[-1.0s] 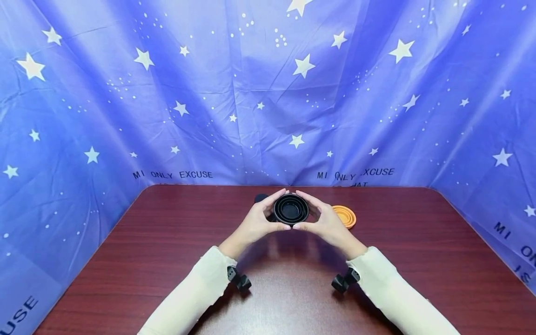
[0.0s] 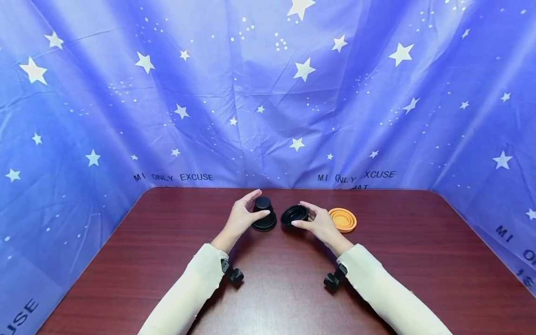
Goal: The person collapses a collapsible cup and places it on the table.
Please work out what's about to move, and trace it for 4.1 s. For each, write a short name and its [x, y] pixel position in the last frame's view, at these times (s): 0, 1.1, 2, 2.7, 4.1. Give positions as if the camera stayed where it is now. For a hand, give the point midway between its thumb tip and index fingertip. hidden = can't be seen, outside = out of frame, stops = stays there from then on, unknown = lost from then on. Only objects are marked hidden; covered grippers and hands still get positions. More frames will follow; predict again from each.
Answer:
black collapsible cup: [264, 214] [265, 213] [282, 214] [291, 216] [291, 227]
left hand: [268, 201] [268, 204] [282, 207] [283, 208] [289, 215]

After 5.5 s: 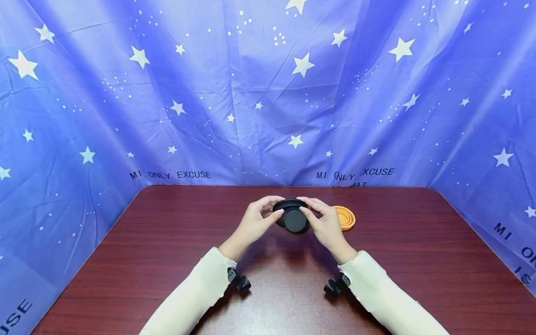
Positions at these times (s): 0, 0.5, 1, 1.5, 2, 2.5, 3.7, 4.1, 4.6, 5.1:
black collapsible cup: [291, 216] [288, 223] [290, 225] [291, 222] [289, 222] [286, 233] [288, 226] [288, 226] [287, 232] [288, 226]
left hand: [288, 206] [288, 208] [288, 204] [288, 212] [289, 212] [292, 221] [288, 216] [290, 215] [290, 219] [287, 218]
right hand: [303, 204] [298, 211] [298, 214] [301, 210] [299, 212] [294, 228] [300, 218] [299, 220] [299, 226] [301, 221]

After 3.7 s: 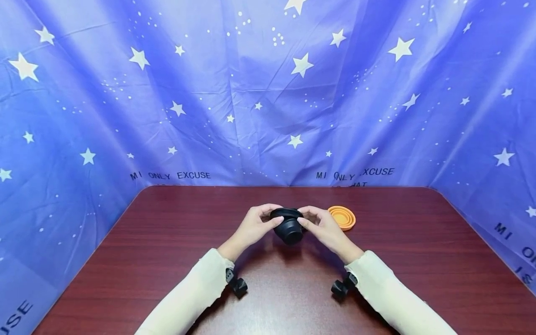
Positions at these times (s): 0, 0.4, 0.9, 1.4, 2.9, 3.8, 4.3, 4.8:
black collapsible cup: [287, 226] [287, 227] [286, 232] [287, 226] [289, 227] [286, 239] [288, 232] [287, 233]
left hand: [288, 216] [290, 215] [290, 219] [286, 218] [287, 218] [289, 226] [289, 223] [287, 227]
right hand: [300, 218] [298, 220] [299, 226] [300, 222] [299, 220] [292, 231] [298, 226] [297, 226]

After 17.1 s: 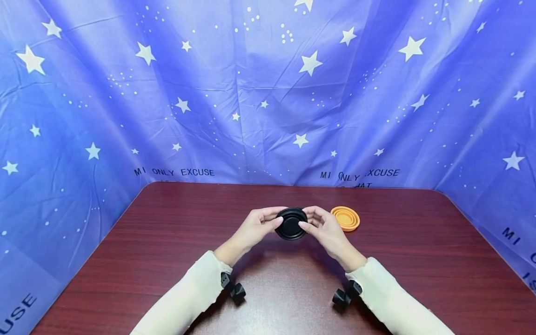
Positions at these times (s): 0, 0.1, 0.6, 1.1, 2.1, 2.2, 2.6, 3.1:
black collapsible cup: [291, 223] [290, 223] [288, 220] [288, 216] [287, 214] [287, 213] [287, 217] [272, 216]
left hand: [290, 216] [290, 216] [288, 214] [288, 213] [287, 206] [288, 209] [290, 217] [276, 214]

